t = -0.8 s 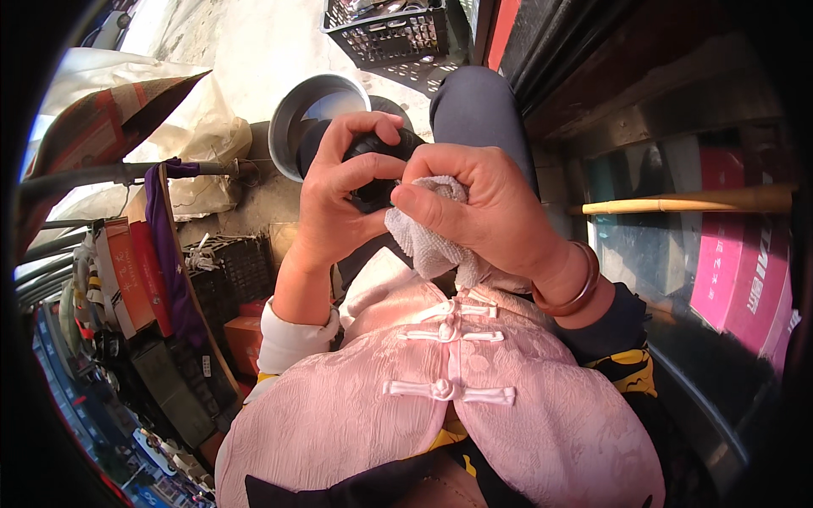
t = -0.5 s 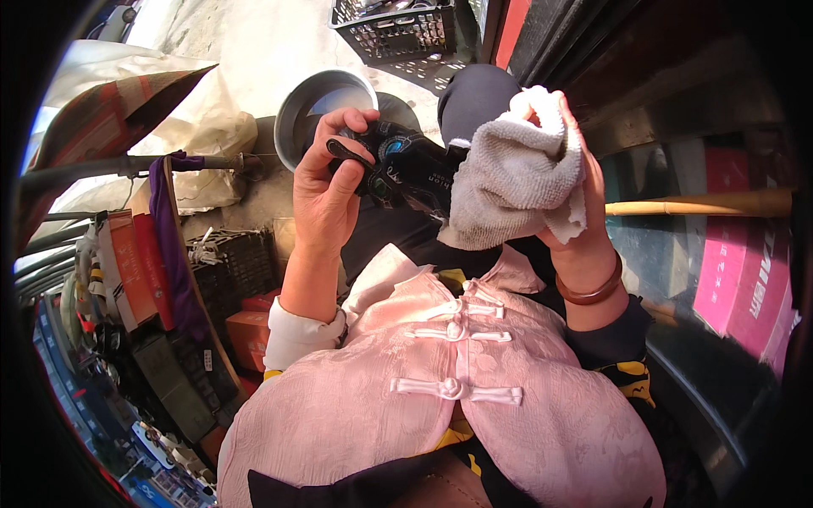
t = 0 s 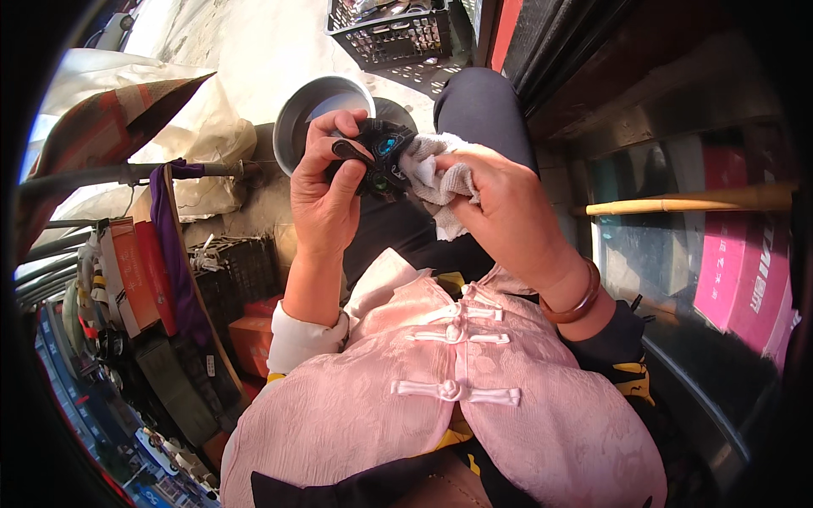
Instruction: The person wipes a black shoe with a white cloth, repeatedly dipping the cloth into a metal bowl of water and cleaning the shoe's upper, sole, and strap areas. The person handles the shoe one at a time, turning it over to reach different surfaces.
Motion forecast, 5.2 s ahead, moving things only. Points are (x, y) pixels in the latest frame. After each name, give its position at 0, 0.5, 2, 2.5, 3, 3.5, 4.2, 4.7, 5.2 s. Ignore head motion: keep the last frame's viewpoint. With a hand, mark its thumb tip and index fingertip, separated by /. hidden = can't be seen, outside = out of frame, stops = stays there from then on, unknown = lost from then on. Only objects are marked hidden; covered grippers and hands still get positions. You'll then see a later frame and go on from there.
small black sandal: (385, 159) (396, 150) (388, 216) (389, 198) (397, 202) (406, 189) (396, 199) (400, 203) (391, 191)
white cloth: (438, 178) (463, 202) (441, 244) (456, 251) (441, 257) (442, 258) (432, 271) (447, 259) (421, 245)
left hand: (371, 167)/(369, 163) (318, 131)/(371, 90) (302, 215)/(374, 165) (287, 166)/(362, 130) (304, 170)/(373, 139) (316, 158)/(382, 136) (308, 164)/(373, 139) (313, 159)/(369, 140) (315, 167)/(361, 141)
right hand: (459, 190)/(445, 168) (480, 137)/(436, 147) (430, 245)/(376, 199) (459, 186)/(417, 201) (450, 211)/(394, 199) (490, 187)/(401, 190) (438, 250)/(387, 207) (413, 287)/(388, 226) (386, 269)/(391, 202)

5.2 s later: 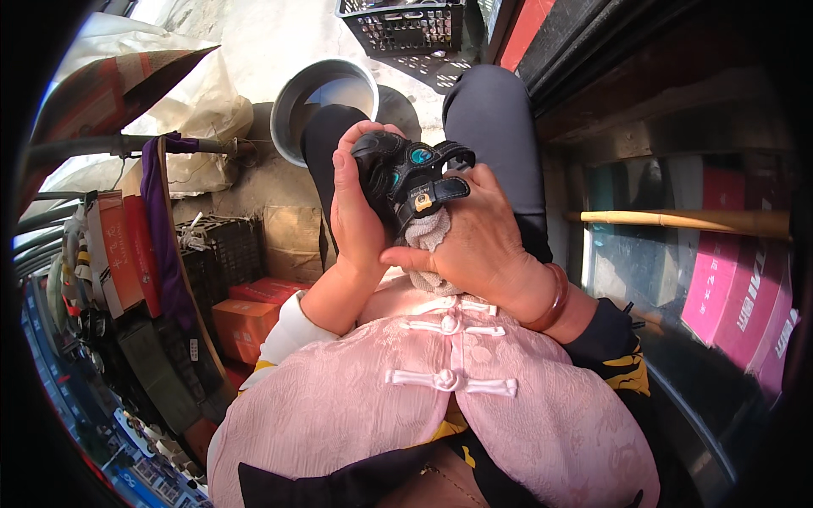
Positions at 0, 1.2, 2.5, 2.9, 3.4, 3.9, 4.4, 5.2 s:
small black sandal: (404, 180) (348, 197) (357, 187) (354, 186) (342, 193) (331, 186) (396, 127) (411, 147)
white cloth: (429, 239) (429, 256) (495, 153) (489, 156) (396, 182) (444, 175) (465, 167) (480, 169)
left hand: (327, 148)/(377, 126) (223, 213)/(281, 132) (326, 119)/(347, 104) (321, 124)/(349, 107) (295, 168)/(354, 115) (268, 129)/(306, 92) (280, 151)/(313, 142) (376, 152)/(383, 133)
right hand: (390, 260)/(401, 192) (404, 258)/(395, 218) (582, 140)/(483, 96) (572, 133)/(480, 99) (408, 229)/(378, 189) (468, 176)/(423, 138) (422, 201)/(443, 130) (447, 193)/(456, 138)

